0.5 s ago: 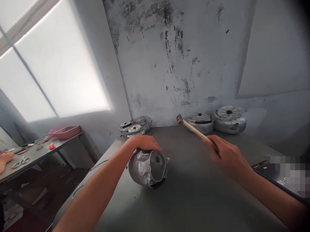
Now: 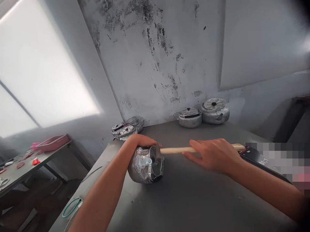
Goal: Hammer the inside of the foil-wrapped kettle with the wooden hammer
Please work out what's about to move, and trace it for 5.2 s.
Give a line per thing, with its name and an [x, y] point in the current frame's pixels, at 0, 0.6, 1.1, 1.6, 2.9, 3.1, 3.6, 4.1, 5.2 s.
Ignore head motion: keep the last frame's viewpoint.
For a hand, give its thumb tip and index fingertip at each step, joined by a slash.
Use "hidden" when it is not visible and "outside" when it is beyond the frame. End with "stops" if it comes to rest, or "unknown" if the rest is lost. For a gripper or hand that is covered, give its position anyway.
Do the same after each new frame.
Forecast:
foil-wrapped lidless kettle: [145, 166] [146, 165] [146, 165] [146, 165] [146, 165] [146, 165] [146, 165] [147, 163] [147, 159]
wooden-handled hammer: [190, 150] [179, 158] [179, 159] [179, 162] [180, 155] [182, 159] [180, 159] stops
right hand: [185, 152]/[199, 153] [171, 159]/[184, 162] [172, 160]/[185, 164] [172, 162]/[182, 165] [178, 155]/[190, 156] [180, 158]/[195, 162] [178, 160]/[192, 162] [178, 160]/[192, 164] [178, 159]/[190, 169]

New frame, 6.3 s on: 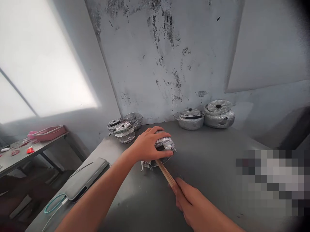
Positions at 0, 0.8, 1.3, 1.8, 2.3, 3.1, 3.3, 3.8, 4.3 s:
wooden-handled hammer: [170, 180] [165, 177] [168, 172] stops
left hand: [172, 152]/[171, 137] [163, 146]/[166, 136] [162, 146]/[166, 136] stops
right hand: [171, 183]/[173, 200] [167, 179]/[159, 167] [169, 175]/[163, 161] [168, 176]/[160, 164] [167, 178]/[160, 163] [167, 180]/[158, 164] [167, 178]/[161, 161] [166, 181]/[159, 165] [167, 181]/[160, 163]

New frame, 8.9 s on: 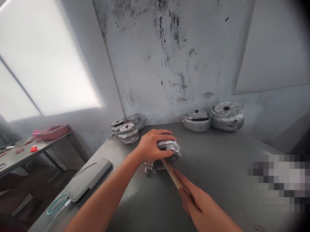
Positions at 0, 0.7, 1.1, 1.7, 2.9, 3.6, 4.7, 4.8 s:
wooden-handled hammer: [176, 181] [177, 180] [179, 180] [179, 179] [175, 180] [183, 178] [178, 179] [177, 179]
left hand: [172, 152]/[177, 141] [172, 151]/[176, 140] [171, 150]/[176, 140] [171, 149]/[174, 139] [170, 149]/[175, 139] [176, 152]/[178, 142] [174, 146]/[174, 139] [173, 145]/[173, 138]
right hand: [181, 184]/[171, 169] [181, 184]/[171, 167] [180, 185]/[169, 171] [182, 180]/[170, 169] [179, 184]/[167, 173] [182, 182]/[183, 197] unknown

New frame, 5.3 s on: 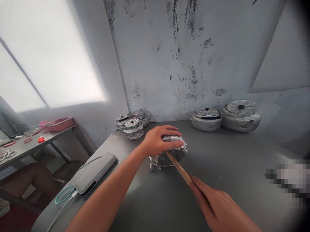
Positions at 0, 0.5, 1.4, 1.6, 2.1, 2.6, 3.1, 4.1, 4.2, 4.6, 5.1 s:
wooden-handled hammer: [187, 179] [185, 182] [183, 182] [183, 183] [195, 176] [190, 183] [186, 184] [188, 179] stops
right hand: [190, 184]/[184, 193] [188, 187]/[178, 185] [186, 187]/[175, 185] [187, 188]/[174, 182] [194, 181]/[193, 194] [186, 187]/[181, 183] [187, 191]/[184, 202] unknown

